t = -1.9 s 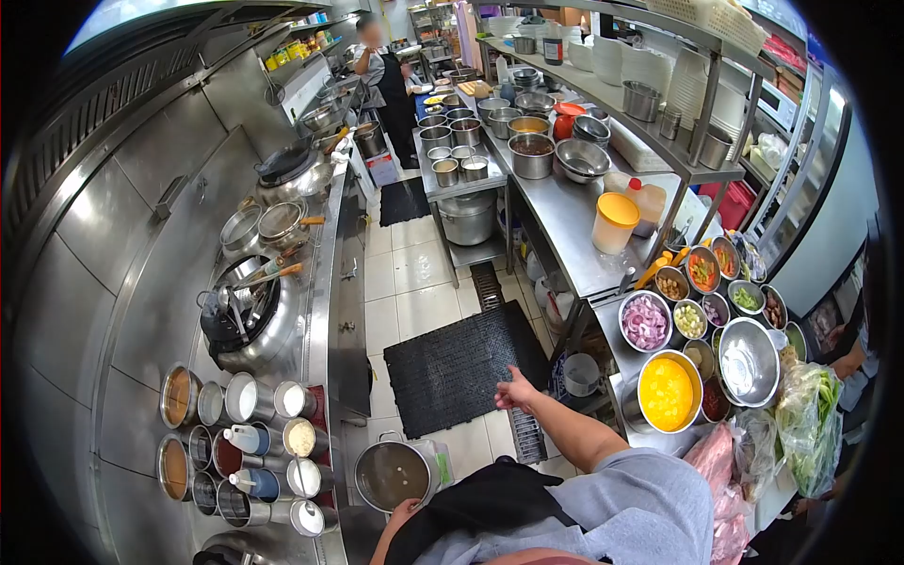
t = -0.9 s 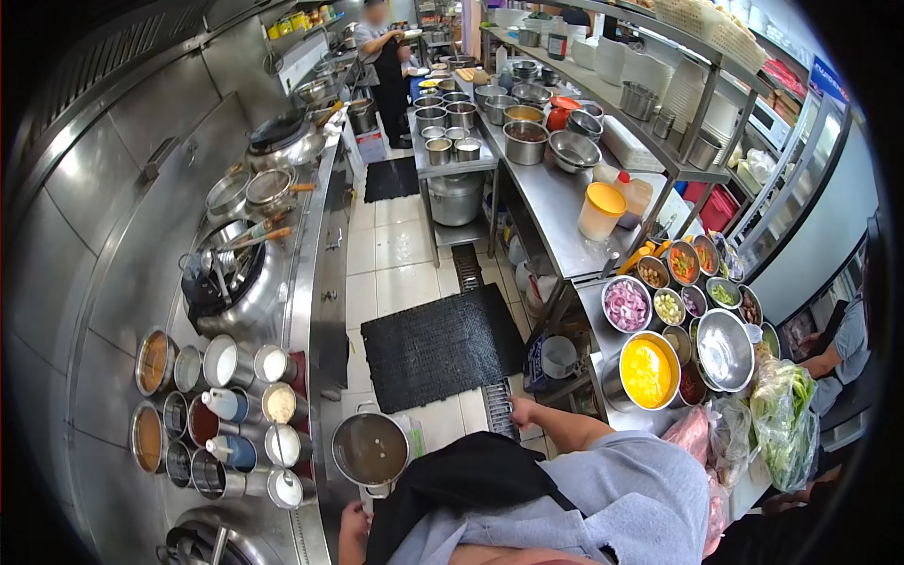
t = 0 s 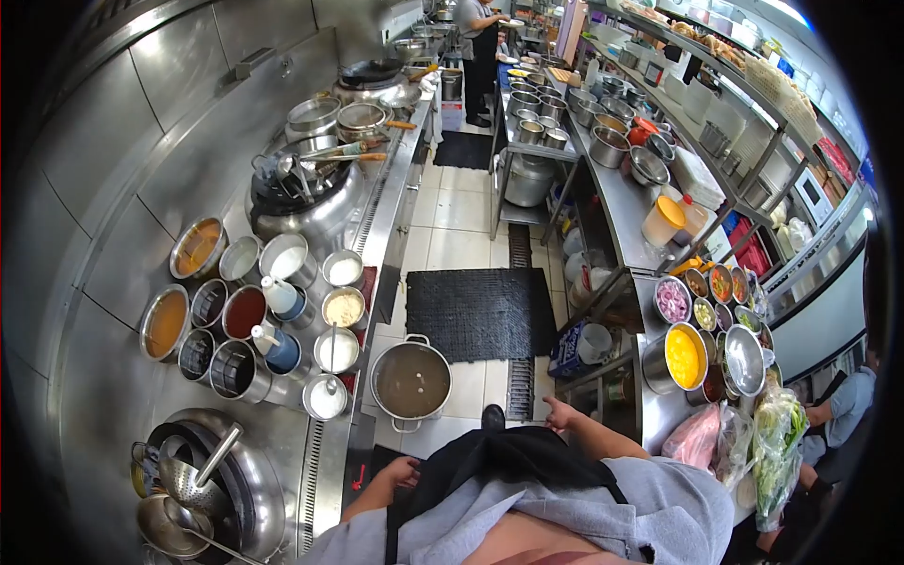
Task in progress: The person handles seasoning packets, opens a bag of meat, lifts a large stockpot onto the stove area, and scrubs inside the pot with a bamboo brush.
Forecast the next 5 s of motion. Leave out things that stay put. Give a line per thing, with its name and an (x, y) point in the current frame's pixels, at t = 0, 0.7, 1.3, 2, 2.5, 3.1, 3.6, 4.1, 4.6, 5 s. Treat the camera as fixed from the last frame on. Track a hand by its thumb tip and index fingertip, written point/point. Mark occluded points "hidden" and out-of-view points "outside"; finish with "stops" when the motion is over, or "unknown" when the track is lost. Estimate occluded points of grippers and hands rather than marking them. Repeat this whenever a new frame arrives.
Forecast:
left hand: (418, 472)/(421, 461) (464, 390)/(471, 382) (457, 361)/(463, 360) (442, 231)/(447, 228) (465, 202)/(470, 203) (441, 126)/(444, 125) (430, 131)/(433, 133) (446, 99)/(450, 101) (448, 103)/(448, 106) (439, 84)/(442, 84)
right hand: (548, 418)/(543, 398) (573, 427)/(574, 410) (582, 294)/(577, 286) (577, 252)/(573, 250) (547, 192)/(541, 189) (512, 138)/(504, 138) (490, 122)/(485, 120) (496, 105)/(489, 104) (484, 94)/(479, 93) (474, 92)/(474, 92)

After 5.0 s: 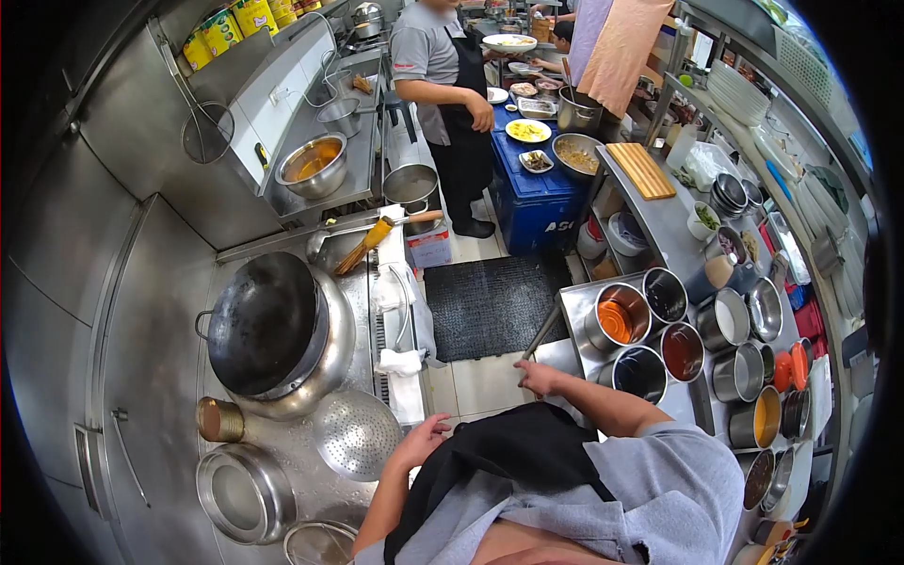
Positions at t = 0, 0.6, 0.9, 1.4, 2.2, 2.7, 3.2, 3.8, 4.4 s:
left hand: (443, 438)/(446, 416) (420, 367)/(427, 343) (411, 340)/(414, 318) (410, 347)/(411, 325) (416, 347)/(419, 326) (417, 354)/(418, 333) (416, 343)/(421, 322) (417, 345)/(423, 324) (395, 259)/(389, 240)
right hand: (525, 384)/(516, 364) (494, 343)/(479, 325) (512, 308)/(499, 294) (511, 321)/(495, 308) (517, 315)/(501, 310) (514, 324)/(498, 321) (514, 320)/(502, 316) (509, 315)/(506, 317) (511, 312)/(508, 314)

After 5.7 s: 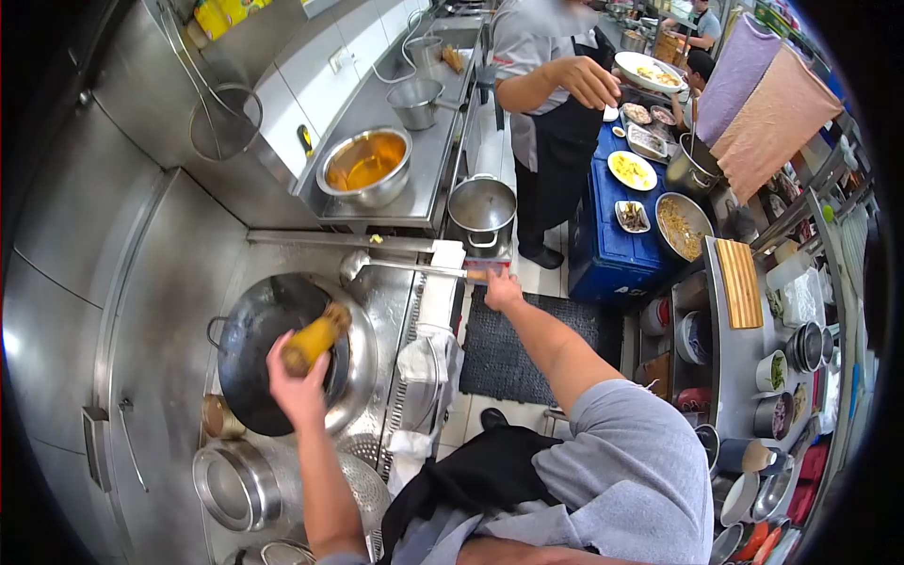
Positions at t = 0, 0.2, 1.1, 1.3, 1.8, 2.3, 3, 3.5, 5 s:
bamboo brush with yellow handle: (315, 339) (247, 416) (214, 470) (216, 470) (223, 496) outside outside (301, 561) (298, 540)
long steel ladle with wooden handle: (421, 268) (417, 277) (358, 344) (361, 372) (349, 391) (235, 449) (235, 512) (217, 492) (341, 377)
left hand: (322, 357)/(292, 335) (237, 455)/(207, 439) (204, 511)/(196, 503) (206, 508)/(196, 500) (216, 530)/(208, 526) outside outside outside (290, 563)/(276, 559)
right hand: (494, 294)/(492, 271) (490, 303)/(489, 287) (443, 434)/(433, 418) (443, 445)/(435, 433) (436, 455)/(430, 442) (296, 506)/(276, 480) (257, 534)/(253, 527) (226, 514)/(229, 512) (450, 397)/(403, 379)

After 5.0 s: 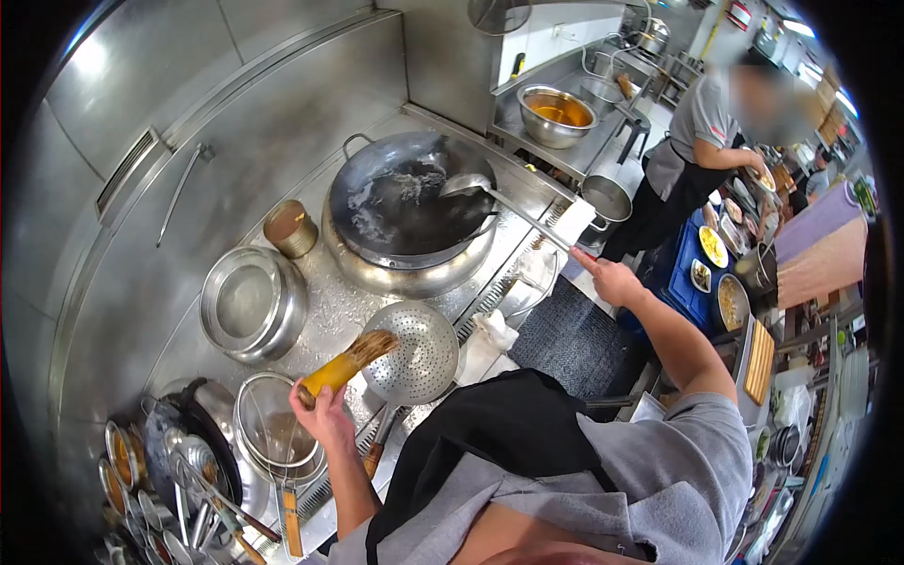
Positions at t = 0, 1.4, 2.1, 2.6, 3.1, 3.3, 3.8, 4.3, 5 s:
bamboo brush with yellow handle: (345, 367) (406, 319) (400, 348) (389, 326) (266, 293) (319, 346) outside outside outside
long steel ladle with wooden handle: (525, 218) (531, 247) (526, 248) (529, 253) (535, 240) (514, 208) (405, 261) (207, 470) (189, 456)
left hand: (326, 388)/(301, 377) (382, 338)/(351, 326) (381, 369)/(350, 362) (362, 339)/(338, 332) (233, 366)/(237, 360) (294, 383)/(277, 384) outside outside outside
right hand: (599, 279)/(574, 246) (589, 311)/(590, 294) (583, 313)/(586, 305) (581, 312)/(581, 303) (592, 304)/(586, 291) (570, 289)/(564, 285) (466, 362)/(461, 348) (304, 507)/(297, 494) (274, 497)/(268, 488)

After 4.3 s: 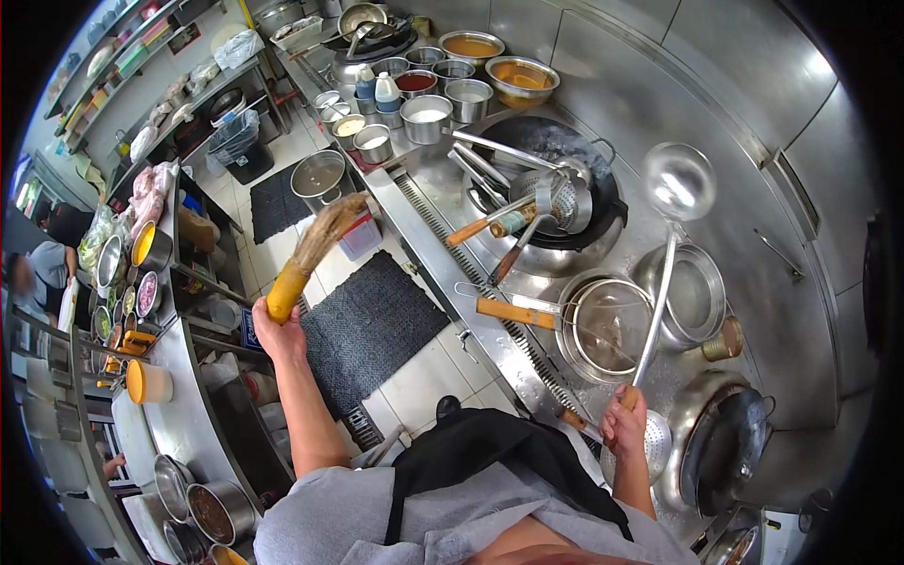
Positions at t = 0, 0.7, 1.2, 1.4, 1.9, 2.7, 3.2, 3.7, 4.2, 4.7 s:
bamboo brush with yellow handle: (307, 260) (285, 227) (343, 149) (387, 149) (532, 165) (554, 182) (538, 180) (552, 196) stops
long steel ladle with wooden handle: (661, 297) (654, 260) (665, 295) (658, 354) (602, 465) (604, 469) (614, 457) (612, 467) (609, 463) (615, 458)
left hand: (259, 298)/(267, 293) (287, 230)/(297, 225) (327, 151)/(345, 156) (386, 147)/(401, 155) (508, 174)/(515, 187) (537, 191)/(546, 204) (516, 187)/(532, 202) (533, 205)/(542, 215) (533, 204)/(541, 222) (537, 206)/(546, 214)
right hand: (618, 400)/(623, 390) (621, 362)/(624, 352) (589, 332)/(597, 331) (581, 368)/(591, 367) (506, 460)/(516, 462) (512, 469)/(522, 469) (526, 463)/(537, 463) (524, 472)/(534, 471) (521, 466)/(530, 468) (529, 452)/(539, 457)

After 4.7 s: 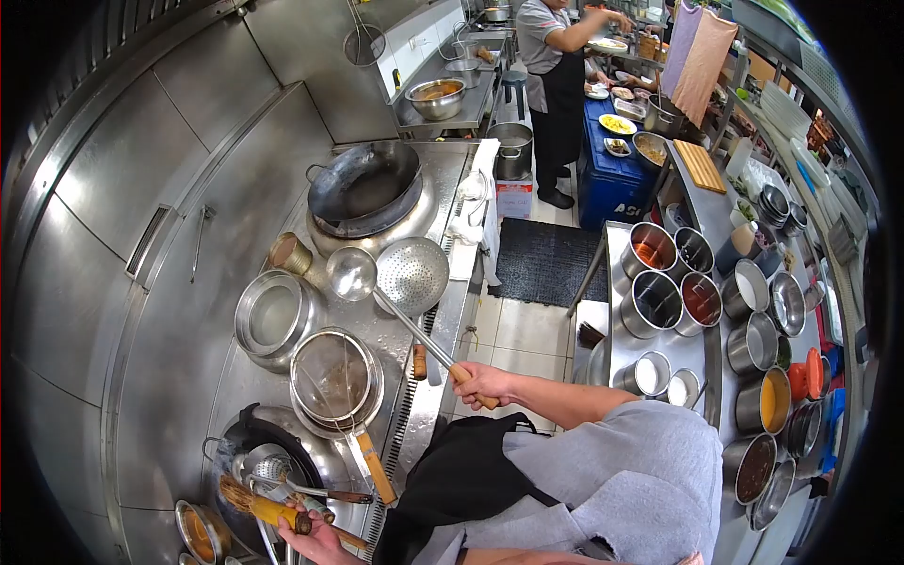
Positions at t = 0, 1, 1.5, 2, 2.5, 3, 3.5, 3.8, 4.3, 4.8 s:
bamboo brush with yellow handle: (263, 506) (255, 509) (230, 530) outside hidden hidden hidden hidden hidden hidden
long steel ladle with wooden handle: (408, 322) (395, 336) (343, 265) (313, 350) outside outside hidden hidden hidden outside
left hand: (277, 516)/(279, 505) (270, 522)/(273, 509) (259, 542)/(263, 530) outside unknown
right hand: (455, 394)/(454, 382) (452, 397)/(448, 386) (427, 322)/(415, 300) (366, 403)/(356, 392) outside outside outside unknown

